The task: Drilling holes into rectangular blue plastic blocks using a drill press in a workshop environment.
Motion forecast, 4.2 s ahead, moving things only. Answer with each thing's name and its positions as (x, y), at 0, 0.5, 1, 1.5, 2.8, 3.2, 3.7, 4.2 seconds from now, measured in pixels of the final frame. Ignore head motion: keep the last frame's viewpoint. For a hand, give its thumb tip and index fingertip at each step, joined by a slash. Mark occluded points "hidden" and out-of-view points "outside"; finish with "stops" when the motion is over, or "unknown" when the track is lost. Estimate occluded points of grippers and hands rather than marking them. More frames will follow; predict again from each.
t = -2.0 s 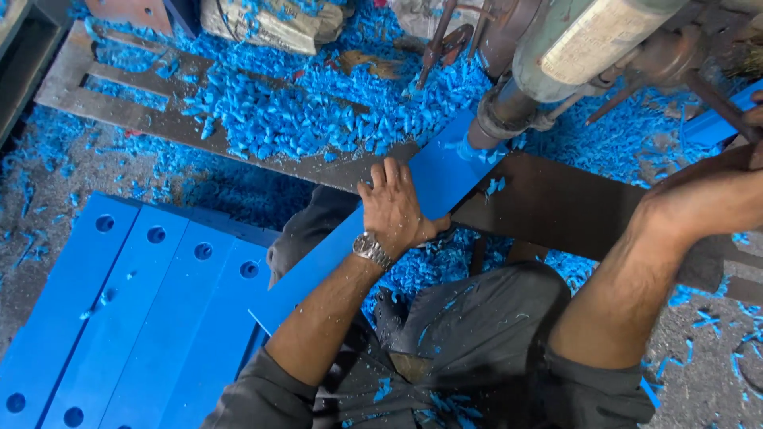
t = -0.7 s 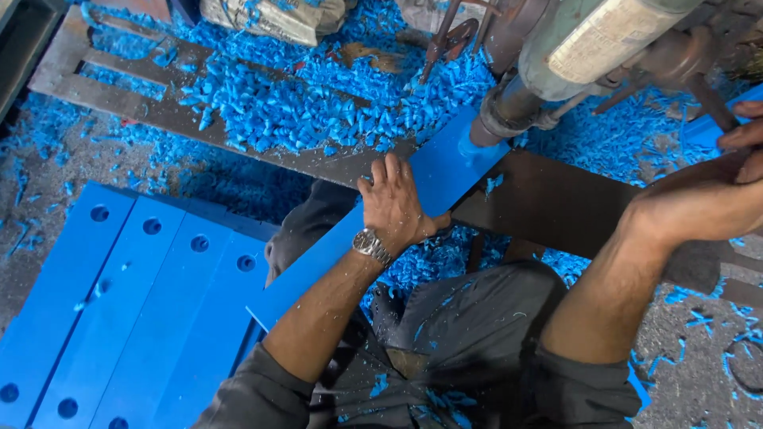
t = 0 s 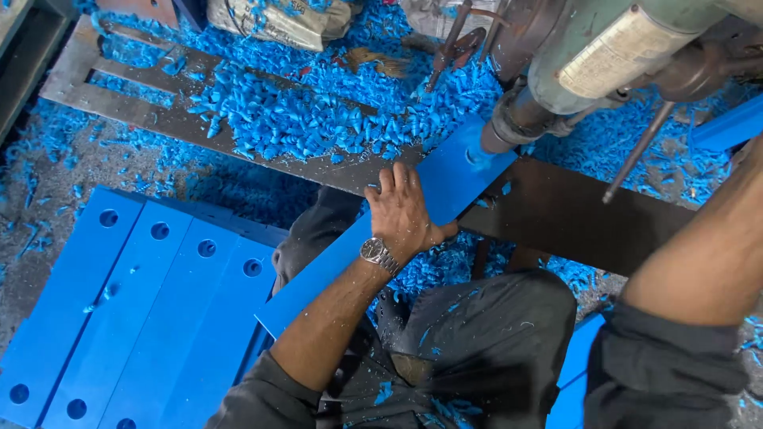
blue plastic block: (387, 226) (390, 228) (365, 287) (292, 282) (419, 279) (330, 262) (372, 223) (387, 215)
drill press feed handle: (698, 78) (690, 75) (682, 75) (694, 64) (689, 60) (689, 60) (693, 49) (698, 51)
left hand: (449, 226)/(411, 180) (428, 218)/(410, 175) (430, 300)/(413, 222) (367, 307)/(412, 300) (398, 359)/(462, 292) (353, 297)/(368, 225) (420, 237)/(419, 170) (456, 208)/(445, 143)

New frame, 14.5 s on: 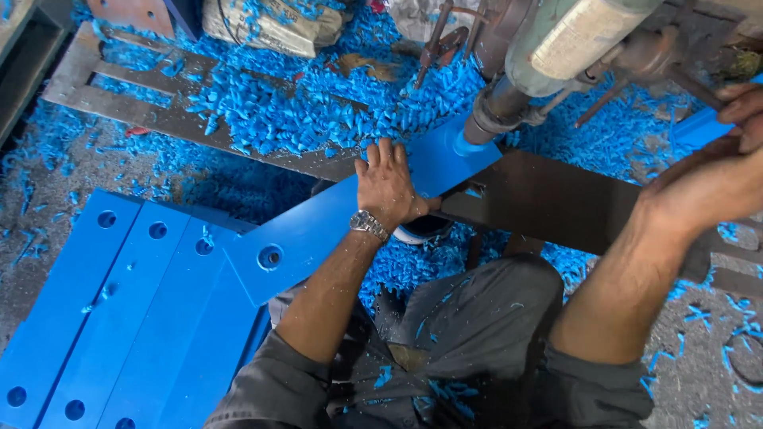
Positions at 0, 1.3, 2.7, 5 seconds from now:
drill press feed handle: (656, 62) (666, 56) (675, 60) hidden
right hand: outside/(730, 135) outside/(738, 155) outside/(732, 170) unknown

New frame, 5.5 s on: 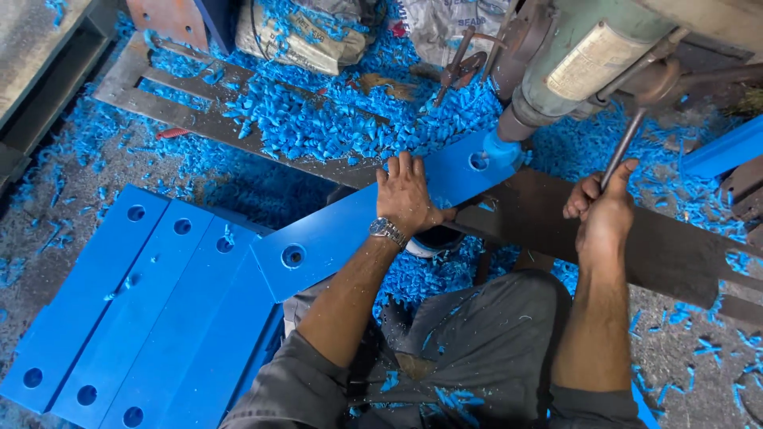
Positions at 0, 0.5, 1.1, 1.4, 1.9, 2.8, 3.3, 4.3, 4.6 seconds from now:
blue plastic block: (385, 210) (349, 236) outside outside (135, 367) hidden hidden hidden hidden
blue plastic block: (583, 330) (583, 330) (583, 330) (583, 330) (583, 330) (583, 330) outside outside outside
drill press feed handle: (653, 86) (646, 66) stops
left hand: (452, 216)/(415, 161) (391, 255)/(355, 196) outside/(175, 399) outside (121, 340)/(41, 378) (556, 428)/(549, 390) outside outside/(630, 410) outside
right hand: (639, 162)/(597, 193) (567, 213)/(546, 233) (469, 260)/(475, 279) (454, 254)/(462, 270) (437, 251)/(449, 264) (692, 427)/outside outside outside outside

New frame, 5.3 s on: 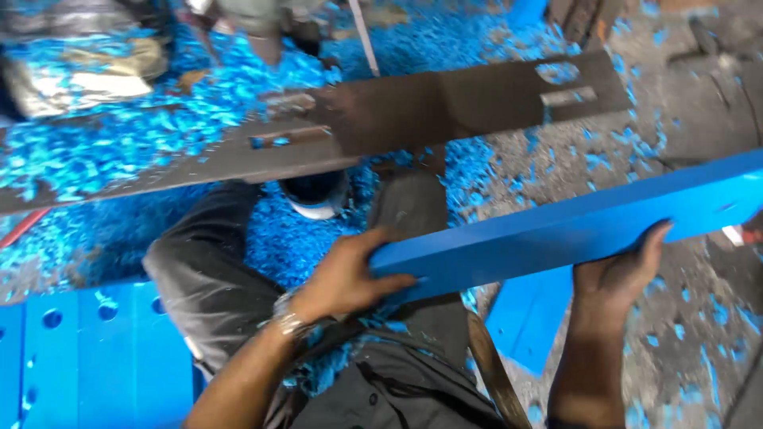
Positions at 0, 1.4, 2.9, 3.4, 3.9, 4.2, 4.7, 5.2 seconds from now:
blue plastic block: (572, 229) (216, 230) (238, 189) (242, 186) (248, 184) stops
left hand: (410, 285)/(404, 244) (273, 222)/(237, 172) (295, 181)/(264, 126) (311, 151)/(249, 109) (316, 148)/(261, 115) stops
right hand: (669, 232)/(643, 200) (397, 118)/(399, 118) outside unknown

